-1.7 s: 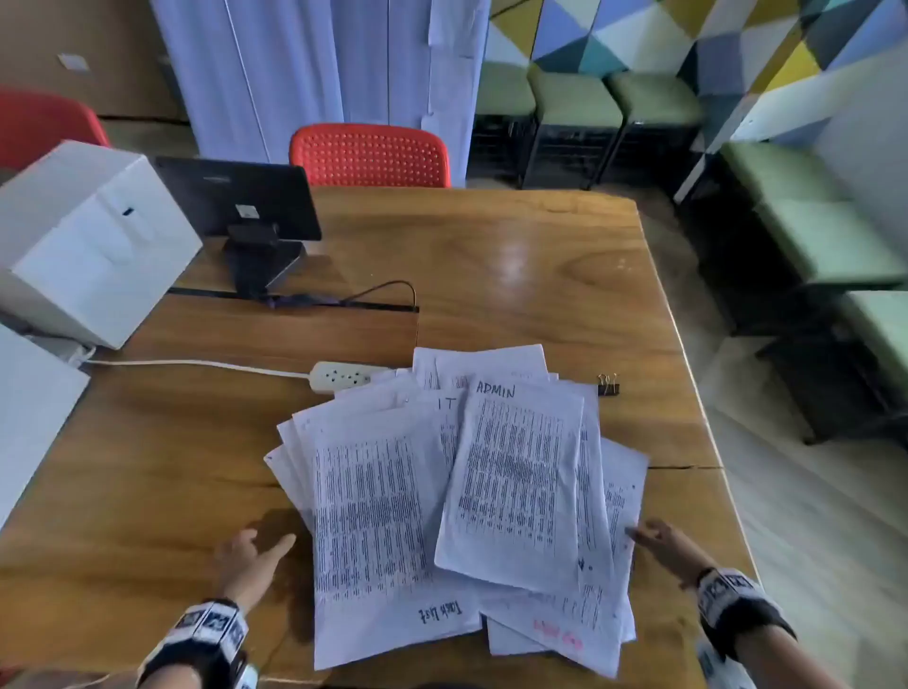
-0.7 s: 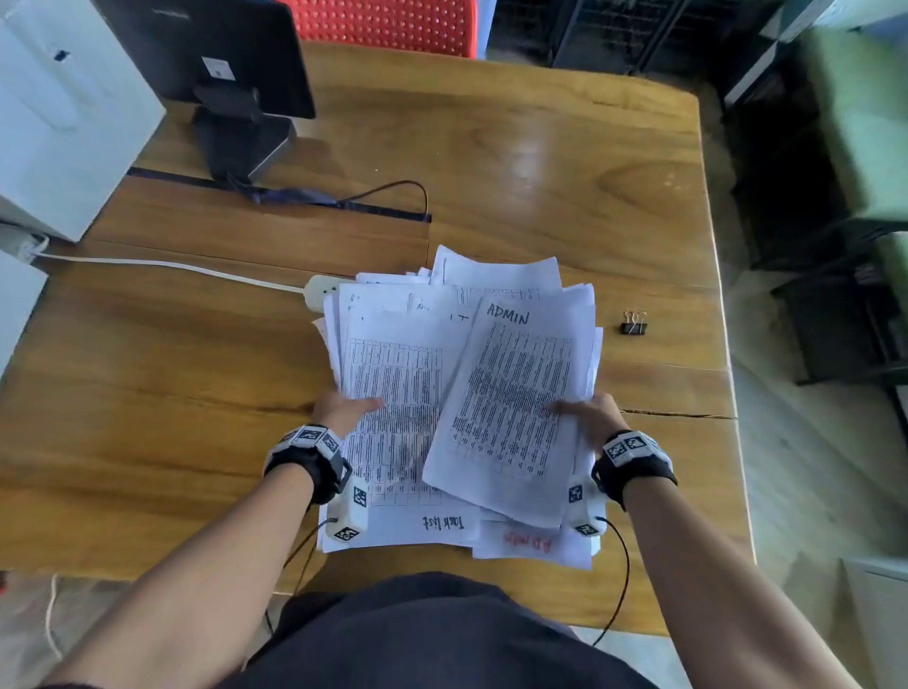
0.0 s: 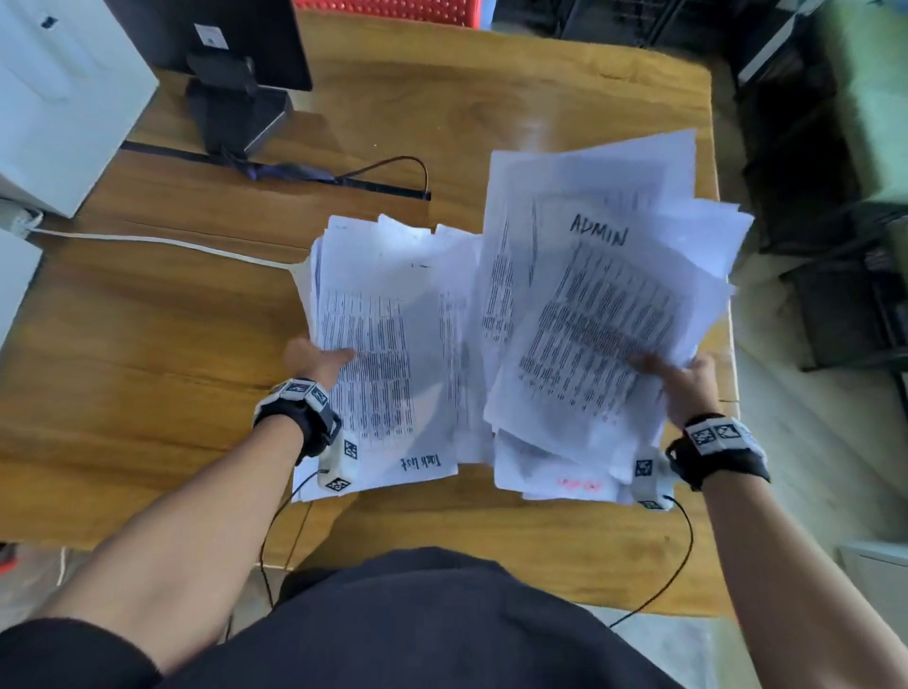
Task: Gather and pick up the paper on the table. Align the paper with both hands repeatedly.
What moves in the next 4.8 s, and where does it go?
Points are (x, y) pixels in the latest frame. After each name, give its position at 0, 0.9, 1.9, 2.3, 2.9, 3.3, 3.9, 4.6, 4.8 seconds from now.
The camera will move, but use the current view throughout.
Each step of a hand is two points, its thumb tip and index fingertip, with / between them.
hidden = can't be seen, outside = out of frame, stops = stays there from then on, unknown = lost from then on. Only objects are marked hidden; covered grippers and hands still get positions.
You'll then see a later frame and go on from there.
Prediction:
stack of printed white papers: (511, 341) (483, 385) (469, 376) (469, 372) (464, 374) (477, 353) (575, 195) (527, 274) (528, 268)
left hand: (359, 347)/(315, 352) (436, 343)/(398, 370) (412, 358)/(384, 342) (421, 337)/(403, 349) (426, 356)/(382, 360) (443, 360)/(415, 335) (463, 250)/(450, 258) (470, 292)/(445, 273) (456, 284)/(446, 253)
right hand: (627, 363)/(642, 355) (521, 370)/(551, 363) (669, 282)/(668, 263) (525, 352)/(533, 349) (515, 358)/(555, 349) (525, 369)/(528, 370) (599, 284)/(622, 267) (589, 317)/(608, 269) (599, 311)/(616, 259)

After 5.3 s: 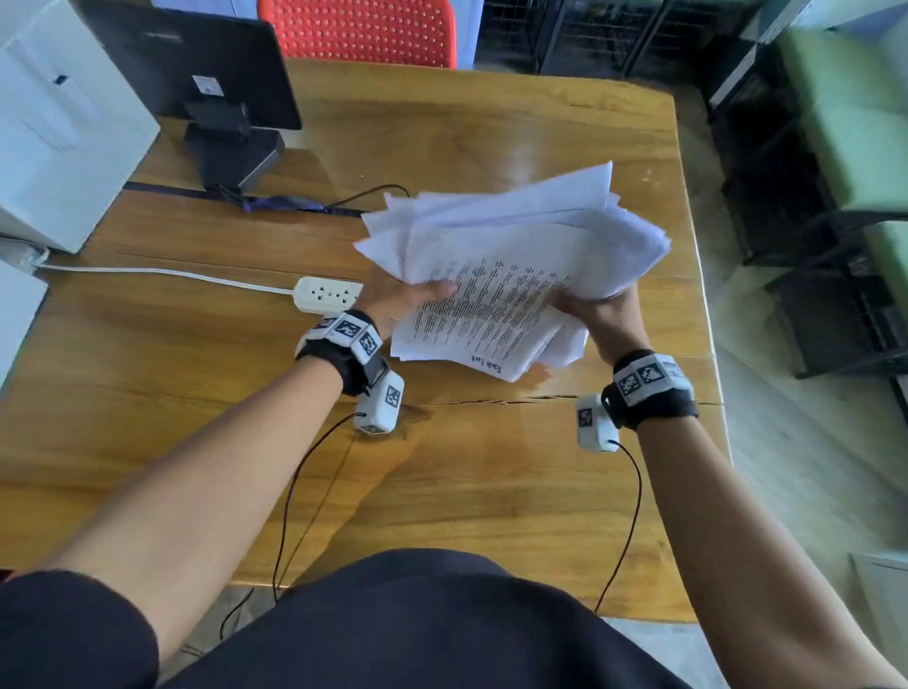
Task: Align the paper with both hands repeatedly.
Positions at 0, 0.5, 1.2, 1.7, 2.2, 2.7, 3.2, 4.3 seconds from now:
stack of printed white papers: (504, 274) (497, 271) (497, 345) (478, 345) (513, 276) (488, 334) (482, 337) (488, 292)
left hand: (459, 289)/(441, 263) (457, 297)/(442, 270) (455, 326)/(445, 289) (400, 318)/(388, 292) (412, 292)/(394, 283) (382, 339)/(387, 305) (393, 320)/(396, 305) (403, 310)/(392, 305)
right hand: (547, 306)/(565, 268) (535, 313)/(552, 276) (523, 309)/(523, 286) (591, 354)/(604, 311) (585, 323)/(592, 301) (585, 347)/(582, 332) (580, 334)/(578, 323) (572, 324)/(572, 317)

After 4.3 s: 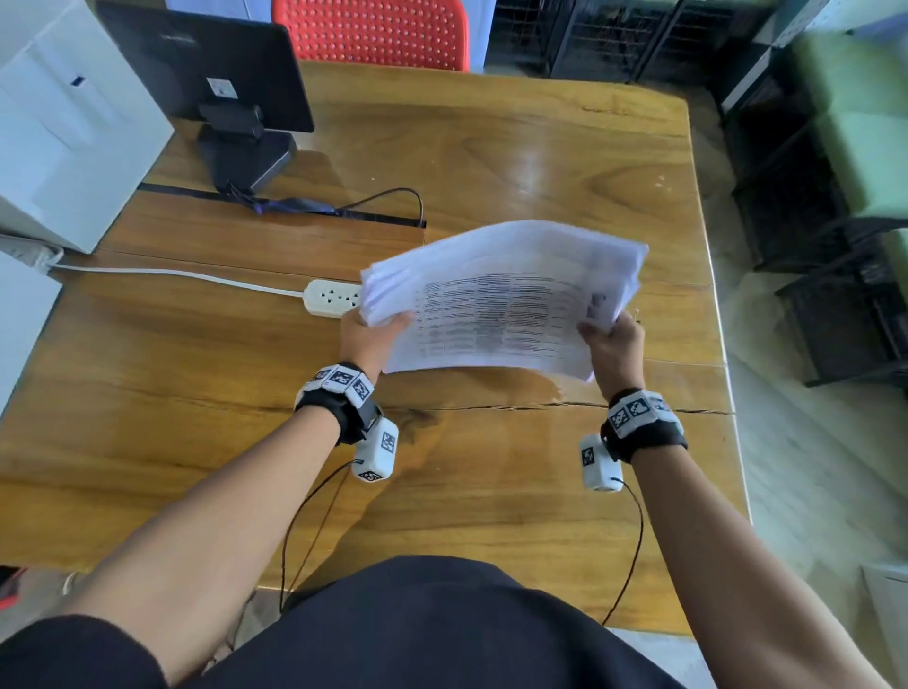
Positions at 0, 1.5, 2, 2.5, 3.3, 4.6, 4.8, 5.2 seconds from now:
stack of printed white papers: (499, 298) (520, 270) (517, 270) (522, 243) (512, 275) (519, 354) (498, 347) (499, 317)
left hand: (414, 315)/(402, 310) (473, 242)/(470, 226) (452, 260)/(443, 226) (459, 208)/(450, 226) (447, 250)/(427, 212) (473, 319)/(467, 293) (446, 308)/(434, 306) (433, 291)/(412, 281)
right hand: (583, 332)/(584, 324) (590, 263)/(596, 238) (589, 299)/(588, 265) (605, 236)/(606, 224) (593, 292)/(599, 250) (541, 308)/(537, 292) (561, 328)/(575, 324) (591, 329)/(591, 308)

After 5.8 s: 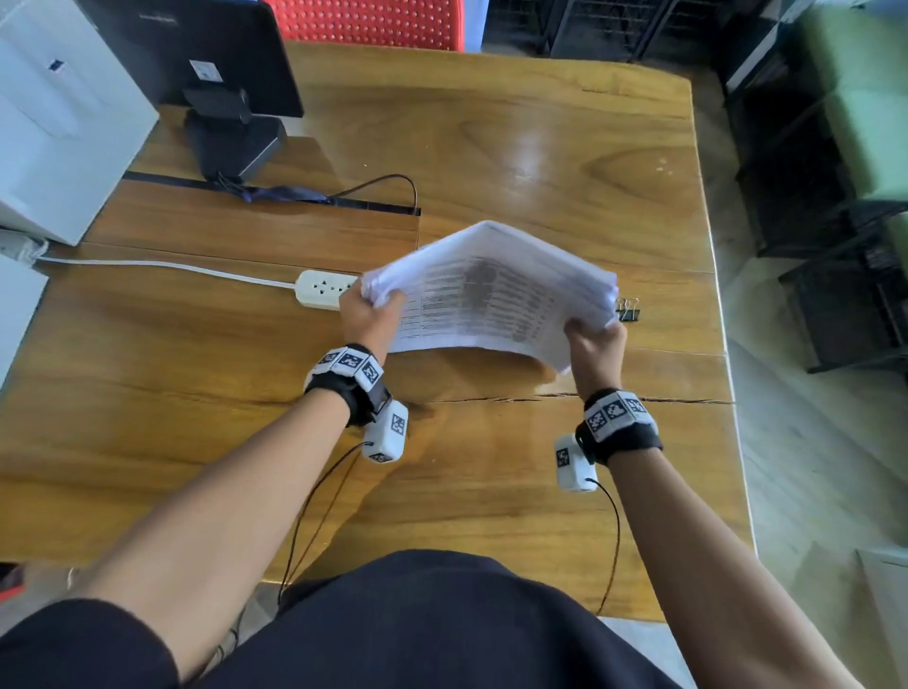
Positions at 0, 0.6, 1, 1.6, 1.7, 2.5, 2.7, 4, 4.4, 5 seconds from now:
stack of printed white papers: (490, 296) (486, 275) (476, 297) (518, 284) (522, 286) (512, 250) (511, 251) (506, 241) (501, 274) (499, 260)
left hand: (401, 297)/(399, 284) (387, 275)/(385, 264) (386, 288)/(380, 282) (506, 253)/(478, 228) (498, 244)/(470, 241) (476, 230)/(444, 200) (442, 238)/(435, 203) (432, 222)/(426, 189) (437, 251)/(428, 223) (440, 243)/(446, 231)
right hand: (573, 329)/(568, 322) (576, 318)/(580, 318) (564, 328)/(568, 320) (549, 210)/(524, 187) (549, 219)/(537, 192) (596, 265)/(602, 229) (604, 267)/(608, 229) (595, 262)/(595, 225) (576, 297)/(577, 259) (552, 286)/(556, 264)

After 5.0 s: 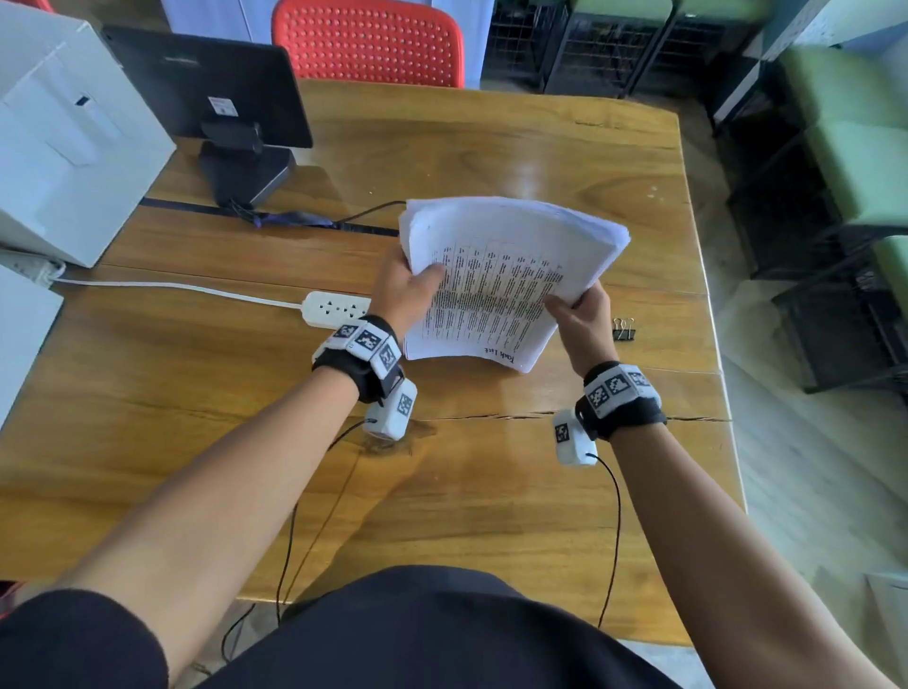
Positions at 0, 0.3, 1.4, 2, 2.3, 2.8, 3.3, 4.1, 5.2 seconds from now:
stack of printed white papers: (499, 281) (500, 314) (505, 283) (484, 282) (471, 316) (510, 278) (507, 295) (514, 291) (512, 274)
left hand: (443, 265)/(448, 254) (412, 298)/(388, 248) (422, 275)/(408, 275) (393, 278)/(383, 269) (389, 312)/(377, 293) (446, 277)/(411, 207) (466, 267)/(461, 249) (464, 271)/(457, 235) (457, 258)/(455, 254)
right hand: (549, 306)/(554, 285) (551, 279)/(545, 243) (580, 318)/(586, 323) (567, 325)/(564, 318) (550, 360)/(548, 340) (572, 232)/(551, 211) (584, 272)/(595, 246) (585, 295)/(586, 261) (567, 283)/(579, 247)

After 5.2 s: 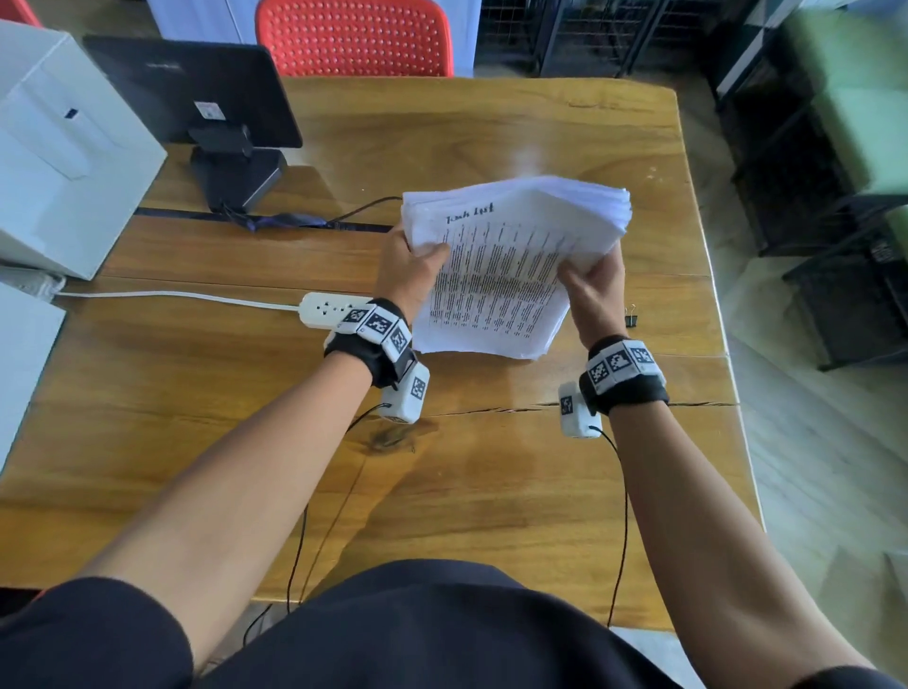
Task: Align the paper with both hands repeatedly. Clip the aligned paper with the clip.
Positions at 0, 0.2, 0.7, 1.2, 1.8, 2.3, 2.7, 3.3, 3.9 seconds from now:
stack of printed white papers: (504, 267) (507, 254) (502, 269) (487, 351) (480, 383) (478, 377) (471, 381) (467, 392) (463, 390)
black binder clip: (631, 320) (631, 320) (631, 320) (624, 320) (616, 320) (521, 285) (510, 283) (512, 287) (517, 290)
left hand: (447, 253)/(445, 249) (446, 246)/(448, 234) (453, 266)/(458, 256) (471, 291)/(432, 280) (450, 332)/(419, 322) (462, 332)/(451, 335) (453, 340)/(452, 326) (465, 348)/(457, 337) (461, 343)/(459, 332)
right hand: (560, 273)/(572, 235) (569, 263)/(575, 235) (563, 293)/(555, 263) (590, 325)/(580, 324) (623, 317)/(625, 319) (525, 299)/(531, 281) (515, 293)/(531, 285) (523, 282)/(535, 283) (535, 278)/(542, 288)

